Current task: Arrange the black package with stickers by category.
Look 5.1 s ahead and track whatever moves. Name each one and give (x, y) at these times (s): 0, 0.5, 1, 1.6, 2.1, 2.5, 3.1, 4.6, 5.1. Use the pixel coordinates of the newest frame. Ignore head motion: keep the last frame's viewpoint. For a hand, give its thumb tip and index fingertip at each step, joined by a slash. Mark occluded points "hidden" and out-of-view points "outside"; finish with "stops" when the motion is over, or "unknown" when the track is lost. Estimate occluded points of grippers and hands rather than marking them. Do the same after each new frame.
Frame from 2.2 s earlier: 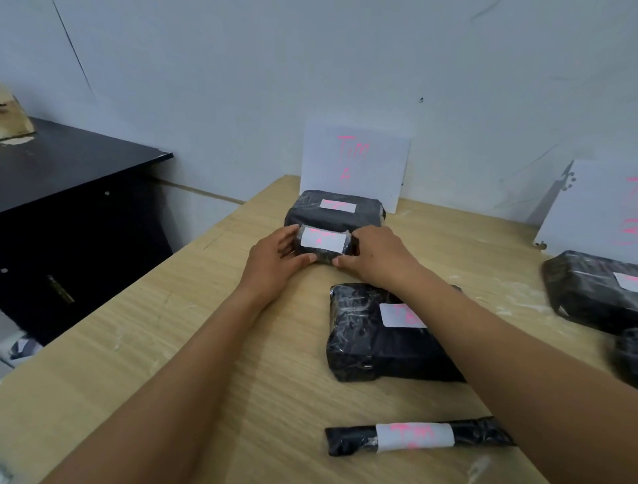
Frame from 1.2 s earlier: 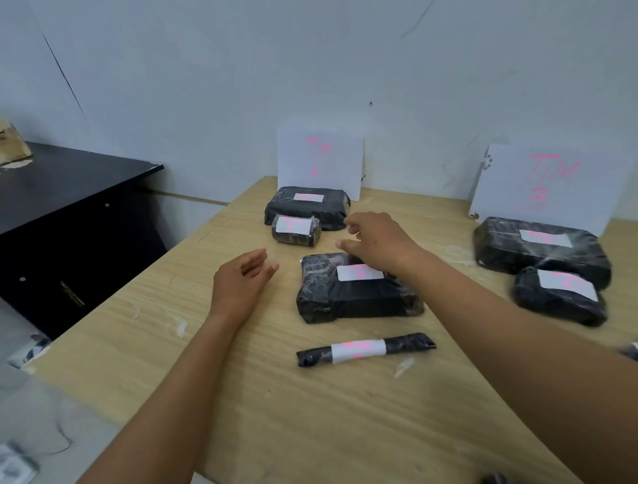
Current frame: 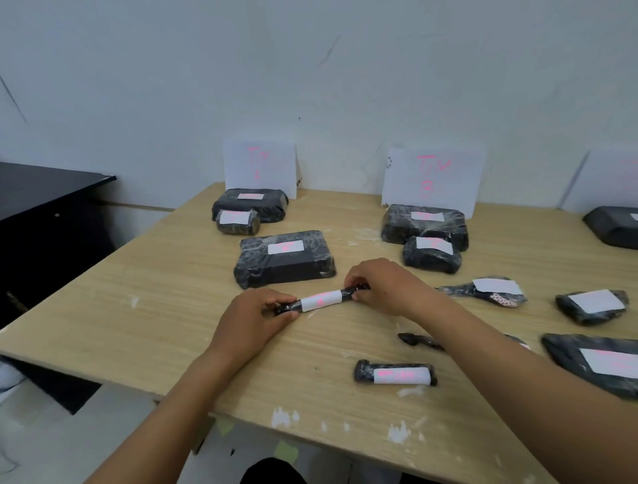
long pen-shaped black package: (322, 300) (380, 293) (426, 281) (433, 279) (438, 278) (428, 278) stops
small flat black package with sticker: (593, 305) (593, 305) (593, 305) (593, 305) (593, 305) (593, 305) (587, 308) outside outside
left hand: (296, 314)/(298, 298) (359, 296)/(361, 286) (405, 275)/(407, 268) (408, 272)/(409, 261) (458, 311)/(458, 304) (507, 319)/(501, 298) (611, 320)/(580, 293) outside outside
right hand: (351, 292)/(344, 287) (413, 288)/(406, 282) (472, 282)/(468, 278) (480, 276)/(480, 270) (482, 291)/(480, 283) (527, 311)/(520, 299) (620, 311)/(611, 287) outside outside

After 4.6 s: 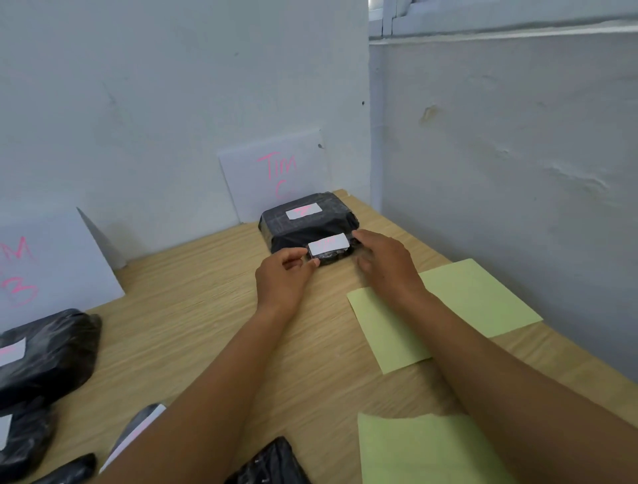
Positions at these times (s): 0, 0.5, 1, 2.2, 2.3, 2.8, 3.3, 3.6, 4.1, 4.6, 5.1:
yellow paper sheet: (446, 308) (426, 311) (432, 313) outside outside outside outside stops
flat rectangular black package with sticker: (271, 467) (271, 467) (271, 467) (271, 467) (271, 467) (271, 467) outside outside (326, 384) (352, 294) (354, 277)
left hand: (318, 259)/(307, 249) (383, 300)/(358, 279) (379, 292)/(371, 287) (404, 449)/(394, 393) (412, 452)/(400, 399) outside/(443, 440) outside outside (318, 426)/(305, 362) (350, 316)/(313, 277) (351, 348)/(313, 299)
right hand: (364, 256)/(353, 232) (462, 267)/(476, 256) (502, 281)/(503, 285) outside/(534, 474) outside/(539, 463) outside/(586, 451) outside outside (335, 416)/(330, 354) (361, 306)/(364, 273) (368, 284)/(375, 253)

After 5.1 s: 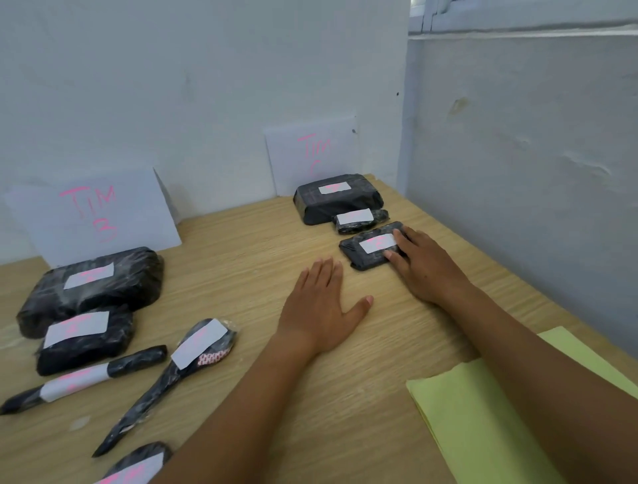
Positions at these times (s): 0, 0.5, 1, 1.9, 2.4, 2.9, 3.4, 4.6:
spoon-shaped black package with patterned patch: (187, 359) (187, 359) (192, 351) (349, 309) (408, 277) (411, 269) (418, 268) (418, 268)
spoon-shaped black package with sticker: (135, 469) (135, 469) (135, 469) (135, 469) (135, 469) (135, 469) (135, 469) outside
left hand: (368, 296)/(339, 258) (348, 342)/(333, 301) (182, 377)/(171, 364) (320, 323)/(329, 310) (375, 294)/(371, 285) (378, 288)/(370, 277) (310, 292)/(307, 271) outside
right hand: (387, 250)/(396, 227) (372, 285)/(386, 260) (204, 351)/(218, 309) (361, 322)/(360, 292) (426, 286)/(433, 263) (437, 277)/(445, 262) (331, 286)/(331, 261) outside/(91, 475)

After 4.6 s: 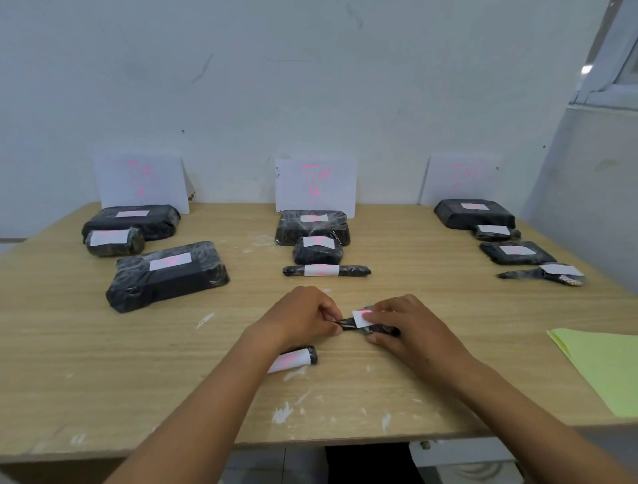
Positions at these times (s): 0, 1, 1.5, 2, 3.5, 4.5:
spoon-shaped black package with sticker: (357, 321) (536, 296) (579, 290) (578, 291) (540, 302) hidden
short cylindrical black package with sticker: (289, 360) hidden hidden hidden (283, 359) (254, 337)
left hand: (340, 328)/(343, 319) (519, 300)/(517, 295) (553, 296)/(550, 284) (528, 300)/(513, 282) (280, 373)/(283, 346) (236, 344)/(242, 330)
right hand: (367, 333)/(357, 308) (542, 312)/(535, 299) (591, 307)/(589, 298) (594, 310)/(597, 306) (301, 370)/(295, 344) (266, 341)/(262, 332)

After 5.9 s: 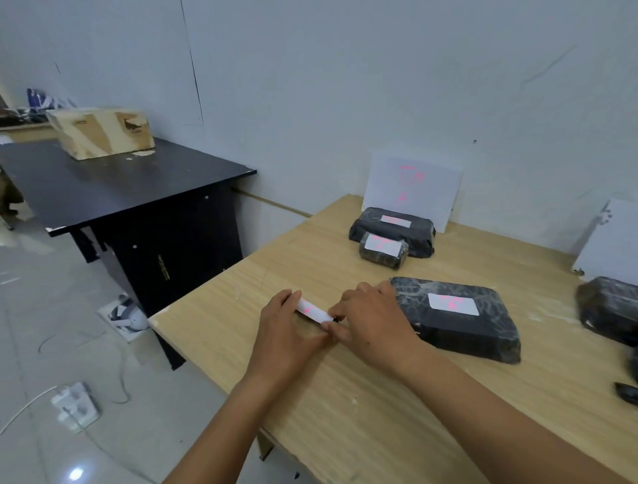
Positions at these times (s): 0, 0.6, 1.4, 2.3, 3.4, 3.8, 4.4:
large black wrapped box with sticker: (454, 317) (454, 317) (454, 317) (517, 334) outside outside outside
short cylindrical black package with sticker: (314, 312) (366, 277) (380, 271) stops
left hand: (336, 325)/(298, 285) (387, 286)/(344, 254) (403, 279)/(363, 240) (484, 346)/(472, 298) outside outside outside
right hand: (321, 314)/(325, 314) (413, 294)/(409, 301) (418, 291)/(419, 286) (526, 358)/(534, 319) outside outside outside

